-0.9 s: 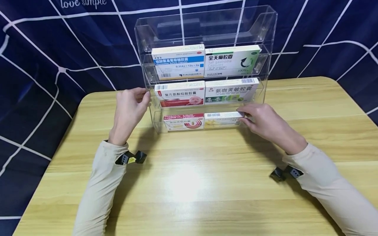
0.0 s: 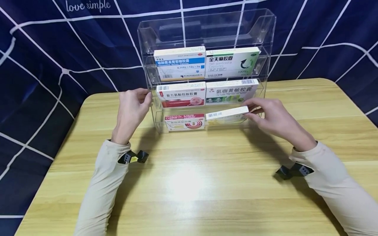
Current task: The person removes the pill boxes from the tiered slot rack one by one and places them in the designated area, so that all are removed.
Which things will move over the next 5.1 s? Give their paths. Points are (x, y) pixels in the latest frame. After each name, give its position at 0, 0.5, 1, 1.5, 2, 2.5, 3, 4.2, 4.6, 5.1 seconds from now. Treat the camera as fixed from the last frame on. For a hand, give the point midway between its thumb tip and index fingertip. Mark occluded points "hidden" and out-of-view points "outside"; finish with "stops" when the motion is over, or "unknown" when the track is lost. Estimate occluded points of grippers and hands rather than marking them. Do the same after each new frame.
small white and yellow pill box: (227, 116) (233, 115) (229, 136) (225, 140) (226, 140) (225, 139) stops
right hand: (251, 111) (258, 106) (254, 128) (248, 133) (243, 142) (238, 146) stops

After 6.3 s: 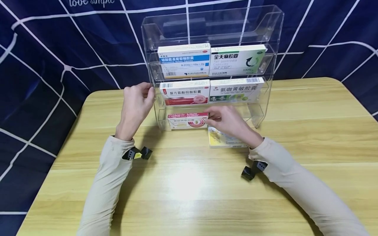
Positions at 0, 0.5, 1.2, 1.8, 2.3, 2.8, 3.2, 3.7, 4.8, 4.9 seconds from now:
small white pill box with pink rings: (188, 121) (188, 121) (189, 117) (189, 116) (193, 114) (195, 117) (195, 119) (194, 122) (186, 136) (185, 136)
right hand: (210, 118) (211, 118) (213, 113) (214, 113) (217, 113) (220, 115) (220, 119) (218, 120) (208, 131) (206, 131)

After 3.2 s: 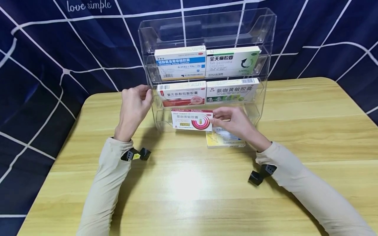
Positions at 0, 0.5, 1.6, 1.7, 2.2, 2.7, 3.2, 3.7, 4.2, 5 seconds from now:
small white pill box with pink rings: (192, 120) (191, 122) (183, 136) (182, 137) (183, 140) (183, 140) (183, 140) (186, 138) stops
right hand: (217, 119) (215, 120) (205, 132) (203, 132) (206, 128) (190, 146) (193, 147) (198, 148) stops

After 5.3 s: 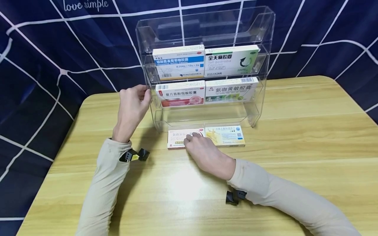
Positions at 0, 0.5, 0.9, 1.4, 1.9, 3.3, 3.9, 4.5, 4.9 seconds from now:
right hand: (199, 147) (199, 147) (199, 147) (199, 146) (218, 103) (252, 82) (256, 81) (260, 78) (263, 77)

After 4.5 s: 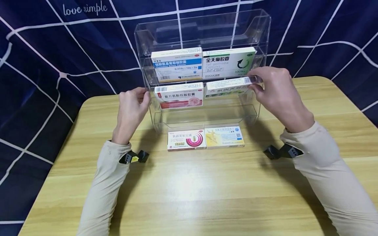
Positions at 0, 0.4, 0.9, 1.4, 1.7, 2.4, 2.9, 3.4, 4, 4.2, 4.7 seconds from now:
white pill box with green cartoon strip: (232, 87) (232, 85) (235, 83) (238, 80) (240, 77) (244, 90) (245, 113) (242, 134) (240, 148) (239, 152) (237, 158)
right hand: (257, 80) (260, 79) (264, 76) (267, 77) (270, 76) (273, 100) (272, 127) (269, 138) (268, 143) (267, 144) (263, 149)

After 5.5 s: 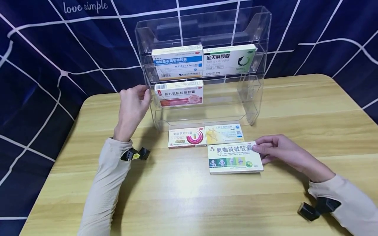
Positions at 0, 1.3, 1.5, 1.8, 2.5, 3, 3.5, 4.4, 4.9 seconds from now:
white pill box with red band: (179, 93) (179, 93) (179, 93) (179, 93) (179, 93) (179, 93) (179, 92) (183, 87) (187, 88)
right hand: (260, 148) (244, 165) (244, 164) (244, 163) (224, 118) (209, 91) (205, 88) (211, 83) (217, 85)

